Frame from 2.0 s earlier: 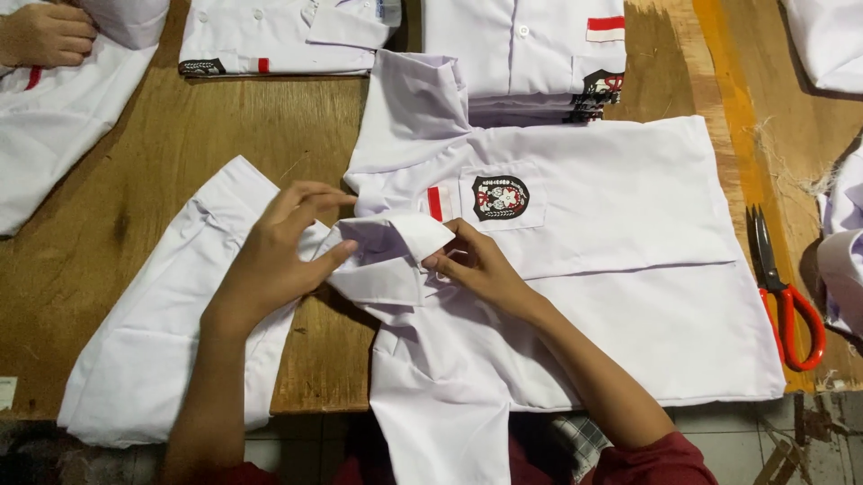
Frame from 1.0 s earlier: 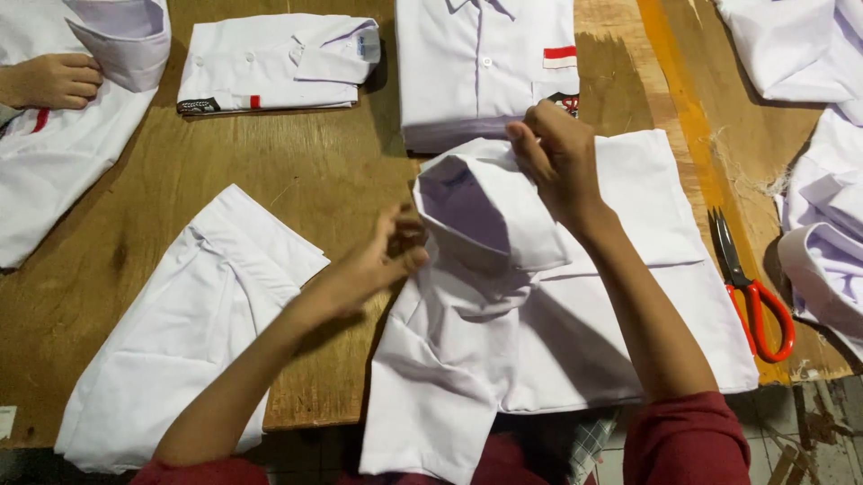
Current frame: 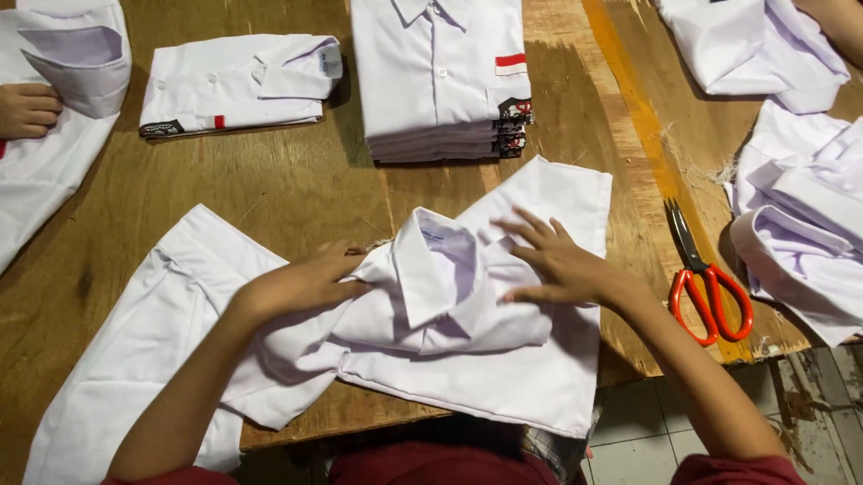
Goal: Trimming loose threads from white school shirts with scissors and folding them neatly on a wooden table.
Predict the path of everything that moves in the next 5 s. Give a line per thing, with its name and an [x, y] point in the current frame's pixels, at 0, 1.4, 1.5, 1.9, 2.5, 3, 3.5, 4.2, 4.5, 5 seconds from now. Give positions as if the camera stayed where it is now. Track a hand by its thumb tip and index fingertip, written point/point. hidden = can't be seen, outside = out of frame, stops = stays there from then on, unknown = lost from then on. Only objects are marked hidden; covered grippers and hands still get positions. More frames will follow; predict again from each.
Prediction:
white short-sleeved school shirt with badge: [445, 317] [464, 281] [461, 286] [467, 298] [478, 312] [478, 312] [482, 308] [481, 306] [480, 306] [472, 314]
left hand: [372, 294]/[374, 282] [363, 190]/[366, 149] [395, 245]/[388, 227] [400, 348]/[381, 357] [321, 359]/[315, 354] [326, 330]/[330, 316] [295, 338]/[297, 329] [361, 204]/[341, 205] [361, 204]/[336, 201] [543, 305]/[552, 289]
right hand: [503, 304]/[497, 259] [592, 142]/[620, 107] [588, 162]/[615, 128] [572, 364]/[584, 326] [650, 331]/[651, 322] [612, 339]/[624, 321] [625, 292]/[634, 275] [669, 196]/[701, 213] [676, 192]/[720, 195] [690, 251]/[707, 250]

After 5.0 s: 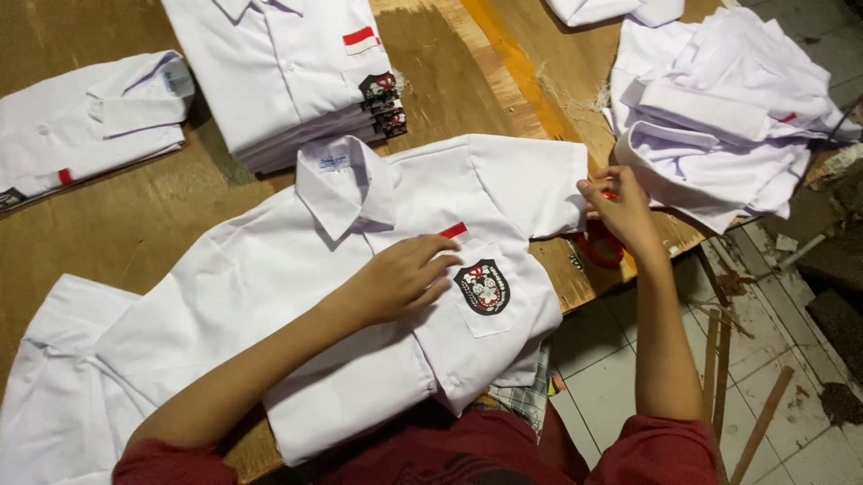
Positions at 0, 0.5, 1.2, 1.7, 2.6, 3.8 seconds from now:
white short-sleeved school shirt with badge: [394, 303] [392, 299] [387, 291] [396, 302] [391, 288] [389, 286]
left hand: [449, 277]/[456, 258] [503, 224]/[513, 187] [483, 203]/[487, 167] [372, 201]/[375, 194] [157, 294]/[159, 311] [341, 183]/[338, 188]
right hand: [579, 185]/[596, 179] [602, 202]/[603, 182] [536, 178]/[555, 155] [450, 176]/[441, 169] [385, 140]/[407, 150] [392, 162]/[392, 166]

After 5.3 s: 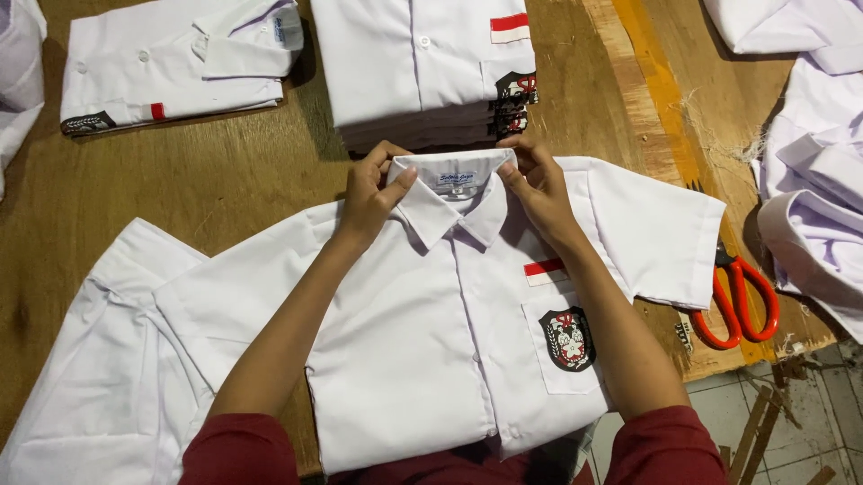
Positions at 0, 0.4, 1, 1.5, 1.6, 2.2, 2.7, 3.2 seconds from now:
left hand: [415, 172]/[415, 165] [448, 185]/[445, 172] [464, 194]/[460, 171] [438, 172]/[435, 159] [429, 178]/[422, 172] [408, 163]/[401, 152] [499, 151]/[486, 163] [491, 149]/[480, 158]
right hand: [502, 167]/[503, 145] [476, 182]/[486, 162] [469, 187]/[478, 172] [507, 164]/[497, 135] [502, 170]/[494, 141] [522, 157]/[524, 157] [524, 164]/[533, 160] [570, 149]/[591, 160]

